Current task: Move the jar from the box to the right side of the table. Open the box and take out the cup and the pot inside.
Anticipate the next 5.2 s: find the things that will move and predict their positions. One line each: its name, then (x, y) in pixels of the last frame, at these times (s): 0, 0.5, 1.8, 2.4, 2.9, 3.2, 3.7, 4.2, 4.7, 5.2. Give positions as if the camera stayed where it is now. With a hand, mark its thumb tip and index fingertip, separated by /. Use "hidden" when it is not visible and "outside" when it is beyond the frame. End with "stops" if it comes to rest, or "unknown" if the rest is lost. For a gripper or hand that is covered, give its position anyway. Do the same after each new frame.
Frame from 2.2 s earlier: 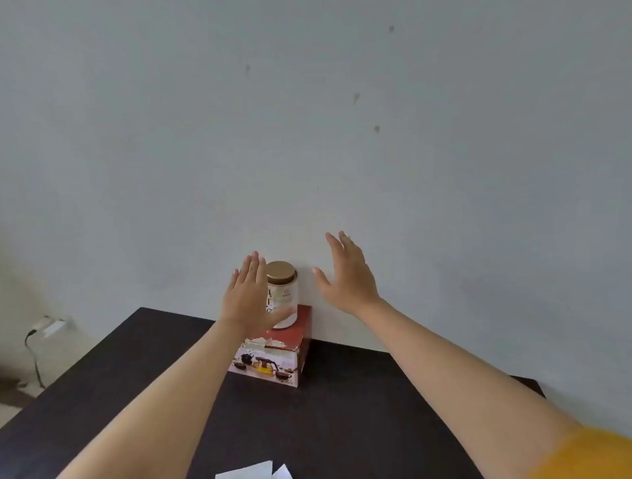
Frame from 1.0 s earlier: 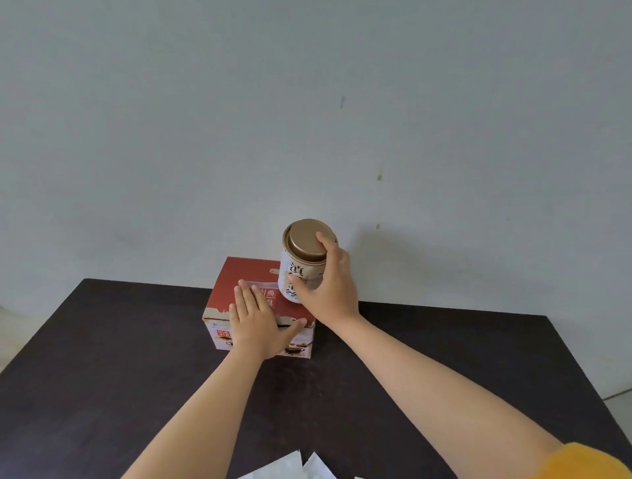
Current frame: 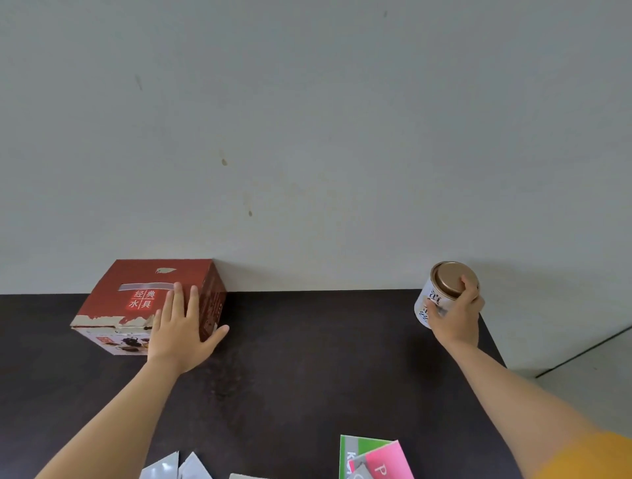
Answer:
red cardboard tea set box: (150, 306) (150, 306) (152, 309) (150, 310) (147, 309) (152, 309) (128, 350) (81, 386) (133, 360) (135, 362)
left hand: (228, 323)/(192, 286) (232, 329)/(195, 287) (121, 319)/(129, 291) (122, 320)/(127, 290) (130, 326)/(123, 289) (129, 330)/(91, 302) (97, 380)/(64, 349) (12, 335)/(9, 311) (97, 319)/(97, 289) (87, 324)/(103, 295)
right hand: (427, 305)/(462, 277) (431, 300)/(462, 267) (142, 349)/(154, 324) (137, 343)/(151, 322) (136, 351)/(146, 326) (160, 327)/(191, 302) (120, 396)/(164, 351) (97, 356)/(152, 308) (136, 326)/(179, 290) (121, 343)/(104, 319)

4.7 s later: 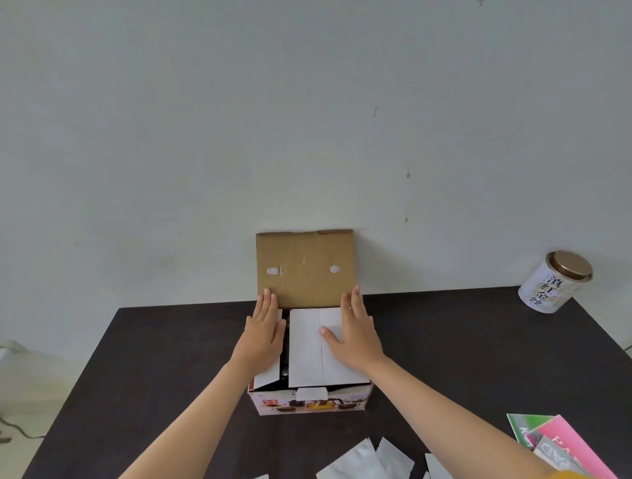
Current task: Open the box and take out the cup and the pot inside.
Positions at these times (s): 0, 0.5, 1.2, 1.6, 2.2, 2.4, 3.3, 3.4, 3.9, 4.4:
round wooden coaster stack: hidden hidden (337, 346) (337, 346) (337, 346) (337, 346) (333, 344) (333, 344) (346, 311) (449, 330)
left hand: (283, 318)/(271, 292) (266, 324)/(272, 298) (267, 323)/(273, 297) (276, 320)/(274, 296) (285, 323)/(273, 291) (270, 320)/(275, 290) (293, 342)/(282, 318) (293, 343)/(282, 319) (300, 346)/(281, 319) (348, 357)/(276, 322)
right hand: (320, 323)/(344, 289) (310, 338)/(287, 318) (335, 288)/(351, 273) (343, 341)/(360, 314) (334, 344)/(357, 320) (334, 345)/(357, 321) (320, 372)/(335, 317) (322, 370)/(335, 320) (329, 333)/(352, 287) (435, 346)/(448, 319)

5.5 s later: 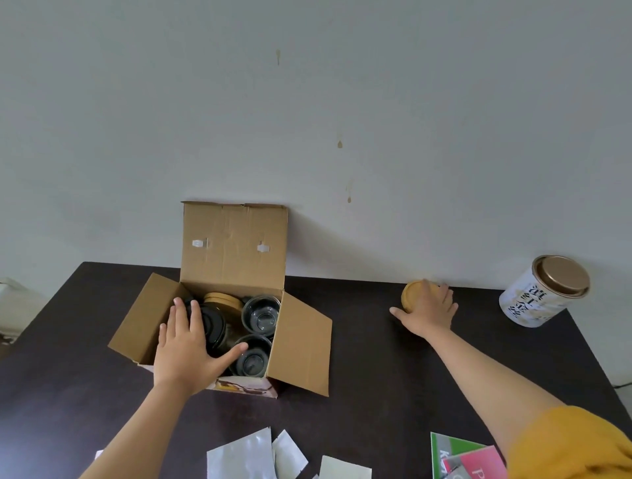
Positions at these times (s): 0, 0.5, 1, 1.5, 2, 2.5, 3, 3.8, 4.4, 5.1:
glass cup with black handle: (263, 316) (263, 313) (258, 308) (358, 304) (475, 347) (480, 300) (481, 296) stops
glass cup with black handle: (252, 358) (252, 358) (252, 358) (252, 358) (252, 358) (252, 358) (252, 358) (250, 355) (245, 336) (456, 351)
left hand: (245, 342)/(193, 301) (244, 358)/(190, 297) (236, 374)/(192, 298) (238, 369)/(202, 296) (241, 368)/(206, 299) (243, 365)/(207, 300) (244, 364)/(208, 301) (240, 368)/(205, 298) (236, 376)/(204, 298) (237, 373)/(207, 300)
right hand: (390, 307)/(425, 280) (249, 311)/(258, 291) (233, 321)/(258, 300) (332, 325)/(352, 298) (468, 367)/(472, 326) (482, 316)/(474, 282) (490, 310)/(479, 275) (238, 342)/(249, 329) (218, 344)/(245, 330) (434, 350)/(462, 347)

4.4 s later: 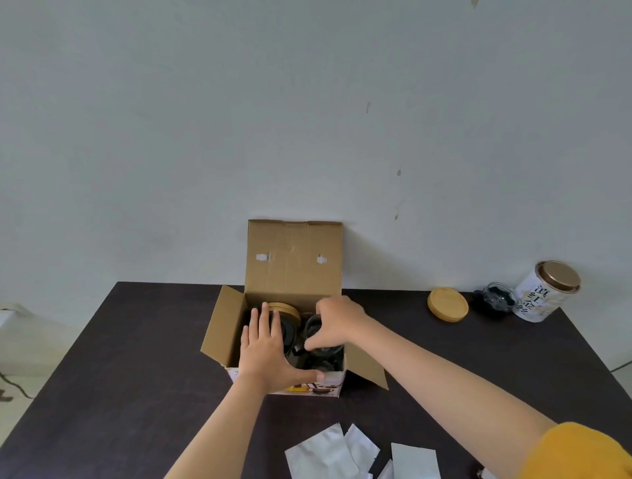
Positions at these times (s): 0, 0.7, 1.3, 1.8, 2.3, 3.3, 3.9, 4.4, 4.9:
glass cup with black handle: (322, 336) (490, 340) (515, 325) stops
glass cup with black handle: (320, 329) (320, 329) (320, 329) (320, 329) (320, 329) (313, 328) (316, 304) (471, 358) (530, 365)
right hand: (305, 343)/(323, 330) (475, 340)/(495, 337) (507, 327)/(528, 326) (490, 320)/(509, 308) (364, 325)/(370, 300) (315, 332)/(315, 324) (306, 319)/(328, 306) (467, 379)/(476, 344) (538, 377)/(536, 358)

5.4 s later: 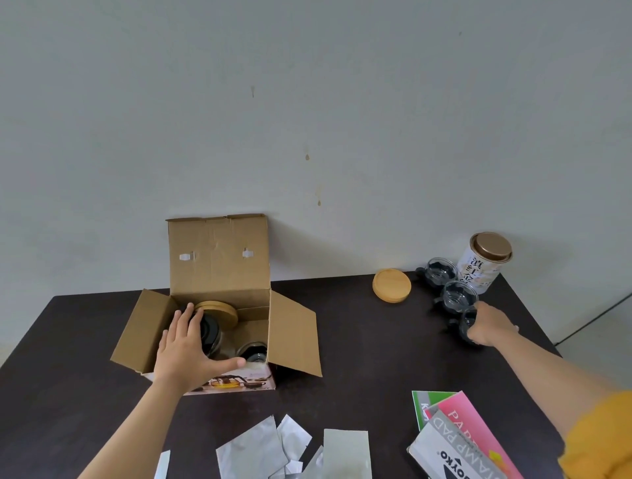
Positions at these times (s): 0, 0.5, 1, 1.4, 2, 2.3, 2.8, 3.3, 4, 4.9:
glass cup with black handle: (253, 353) (253, 353) (253, 353) (251, 356) (239, 329) (289, 315) (466, 372) (537, 336) (506, 307) (508, 307)
left hand: (242, 358)/(201, 308) (243, 361)/(202, 307) (235, 370)/(202, 306) (229, 372)/(200, 306) (233, 370)/(200, 306) (234, 371)/(202, 307) (238, 362)/(204, 310) (239, 357)/(202, 313) (242, 350)/(203, 310) (241, 350)/(203, 311)
right hand: (473, 336)/(476, 310) (356, 320)/(365, 283) (230, 340)/(233, 333) (244, 361)/(249, 350) (219, 341)/(238, 325) (270, 324)/(290, 304) (450, 381)/(469, 370) (528, 348)/(538, 340) (497, 314)/(510, 295) (474, 296)/(480, 276)

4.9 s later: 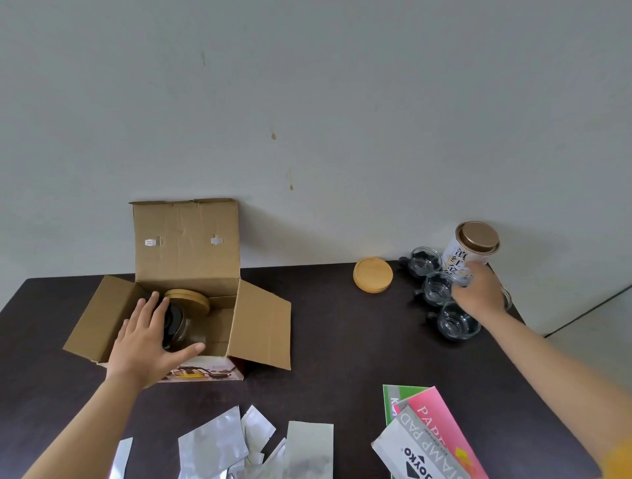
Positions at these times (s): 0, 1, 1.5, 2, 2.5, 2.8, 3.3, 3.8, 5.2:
round wooden coaster stack: (188, 300) (180, 297) (180, 294) (180, 273) (355, 324) (357, 324) (333, 328) (323, 326) (269, 338)
glass teapot with black lid: (173, 325) (173, 325) (173, 325) (173, 325) (173, 325) (173, 325) (173, 325) (173, 325) (144, 320)
left hand: (201, 341)/(168, 299) (219, 340)/(161, 304) (216, 336)/(166, 309) (219, 337)/(166, 310) (218, 337)/(167, 311) (218, 337)/(166, 313) (217, 336)/(166, 315) (218, 335)/(168, 311) (148, 366)/(109, 314)
right hand: (455, 289)/(463, 267) (178, 292)/(207, 294) (167, 287)/(209, 298) (177, 266)/(218, 270) (347, 323)/(368, 327) (343, 335)/(367, 328) (320, 349)/(364, 321) (310, 341)/(353, 307) (122, 336)/(153, 297)

